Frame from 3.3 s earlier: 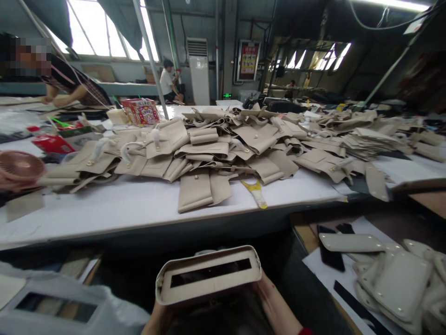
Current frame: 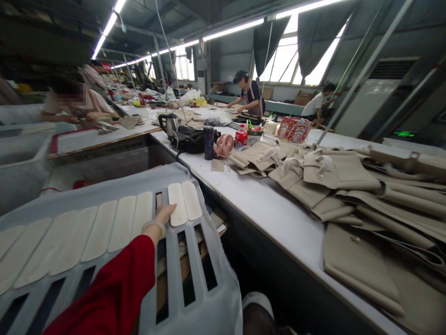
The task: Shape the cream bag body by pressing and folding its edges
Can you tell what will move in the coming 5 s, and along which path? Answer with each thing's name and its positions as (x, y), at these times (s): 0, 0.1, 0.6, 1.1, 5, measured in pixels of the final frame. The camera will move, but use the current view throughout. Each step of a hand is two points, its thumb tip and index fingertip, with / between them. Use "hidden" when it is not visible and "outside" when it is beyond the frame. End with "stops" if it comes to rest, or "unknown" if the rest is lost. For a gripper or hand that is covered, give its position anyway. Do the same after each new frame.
cream rounded base panel: hidden (176, 203) (178, 198) (209, 187) outside

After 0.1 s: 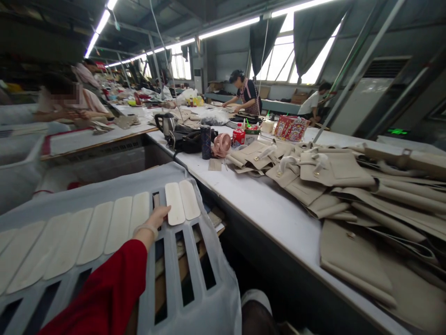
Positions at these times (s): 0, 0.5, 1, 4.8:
cream rounded base panel: (174, 203) (175, 198) (206, 186) outside
left hand: (171, 201)/(170, 203) (171, 196)/(172, 198) (202, 227)/(198, 227) unknown

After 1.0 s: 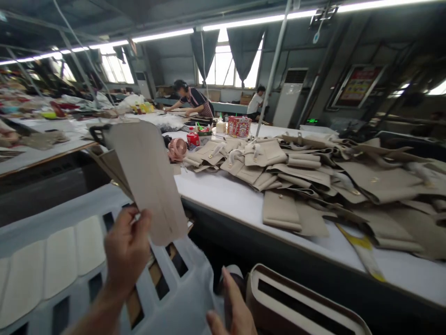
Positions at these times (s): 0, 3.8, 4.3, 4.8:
cream bag body: (296, 312) (310, 318) (306, 315) (309, 311)
cream rounded base panel: (148, 181) (318, 312) stops
right hand: (215, 308)/(226, 271) (271, 298)/(268, 292) (270, 293)/(261, 282) (269, 296)/(261, 284)

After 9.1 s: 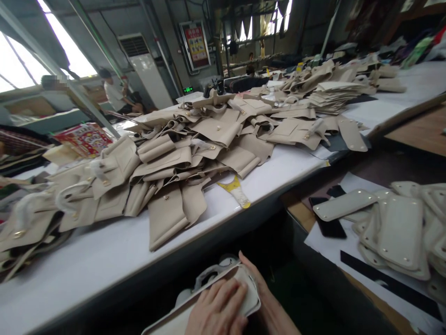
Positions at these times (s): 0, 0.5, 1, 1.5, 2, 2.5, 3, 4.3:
cream bag body: (202, 305) (199, 317) (195, 324) (194, 321) (199, 324) (211, 326) (209, 329) (208, 316)
cream rounded base panel: (199, 309) (195, 317) (192, 325) (191, 324) (203, 327) (210, 326) (208, 329) (208, 318)
left hand: (245, 316)/(248, 288) (252, 323)/(249, 291) (246, 326)/(248, 305) outside/(253, 303) (225, 276)/(237, 264) (237, 273)/(249, 273) (236, 279)/(251, 275) (213, 289)/(228, 266)

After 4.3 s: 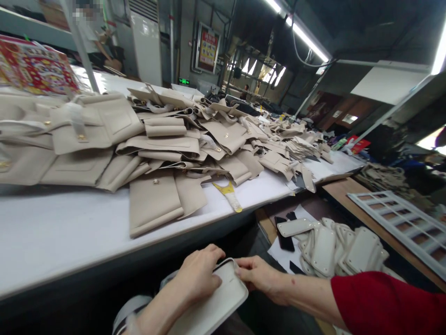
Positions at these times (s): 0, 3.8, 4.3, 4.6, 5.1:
cream bag body: (206, 305) outside (190, 308) (188, 304) (190, 303)
cream rounded base panel: (206, 307) outside (196, 326) (193, 321) (196, 324)
right hand: (232, 271)/(225, 270) outside/(114, 330) (204, 289)/(189, 284) (213, 279)/(199, 280) (206, 285)/(190, 275)

